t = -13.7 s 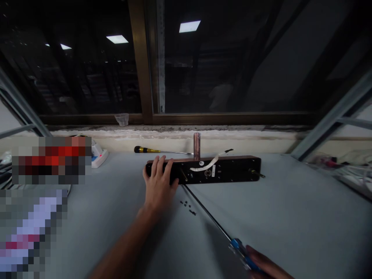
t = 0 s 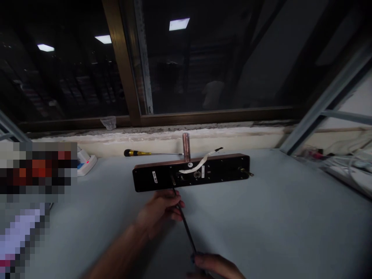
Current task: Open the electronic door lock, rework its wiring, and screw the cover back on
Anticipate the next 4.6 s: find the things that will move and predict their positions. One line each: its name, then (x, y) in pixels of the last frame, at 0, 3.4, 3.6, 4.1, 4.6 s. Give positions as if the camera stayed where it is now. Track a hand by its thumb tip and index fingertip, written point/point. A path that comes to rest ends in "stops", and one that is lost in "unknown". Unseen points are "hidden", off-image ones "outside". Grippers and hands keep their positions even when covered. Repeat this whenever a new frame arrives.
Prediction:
blue-handled screwdriver: (193, 246) (201, 248) (210, 240) (214, 237) (215, 241)
left hand: (181, 198)/(180, 198) (167, 192)/(168, 202) (165, 192)/(167, 194) (167, 194)/(170, 193) (169, 194)/(173, 189)

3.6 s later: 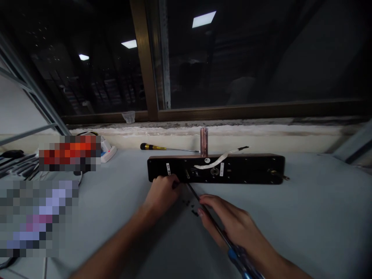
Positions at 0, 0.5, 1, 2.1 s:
left hand: (178, 184)/(179, 186) (179, 186)/(183, 186) (182, 186)/(186, 183) (187, 184)/(188, 197)

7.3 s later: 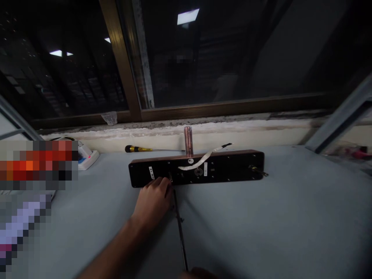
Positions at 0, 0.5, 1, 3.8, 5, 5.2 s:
blue-handled screwdriver: hidden hidden (269, 243) (242, 87) (174, 102) (159, 104)
left hand: (167, 188)/(169, 189) (166, 184)/(164, 187) (138, 165)/(135, 154) (176, 166)/(176, 166) (176, 170)/(175, 172) (175, 171)/(174, 169)

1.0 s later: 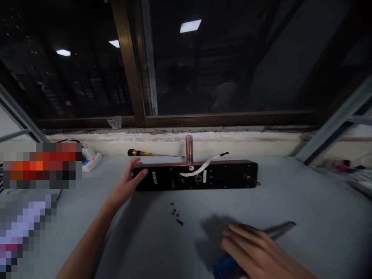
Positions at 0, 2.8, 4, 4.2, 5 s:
blue-handled screwdriver: (259, 245) (240, 118) (185, 124) (172, 124) (184, 127)
left hand: (143, 170)/(140, 159) (179, 173)/(179, 173) (180, 177)/(179, 178) (179, 178)/(177, 176) (188, 165)/(181, 161)
right hand: (230, 274)/(218, 247) (294, 55)/(249, 71) (194, 82)/(179, 92) (162, 118)/(167, 119) (169, 126)/(179, 123)

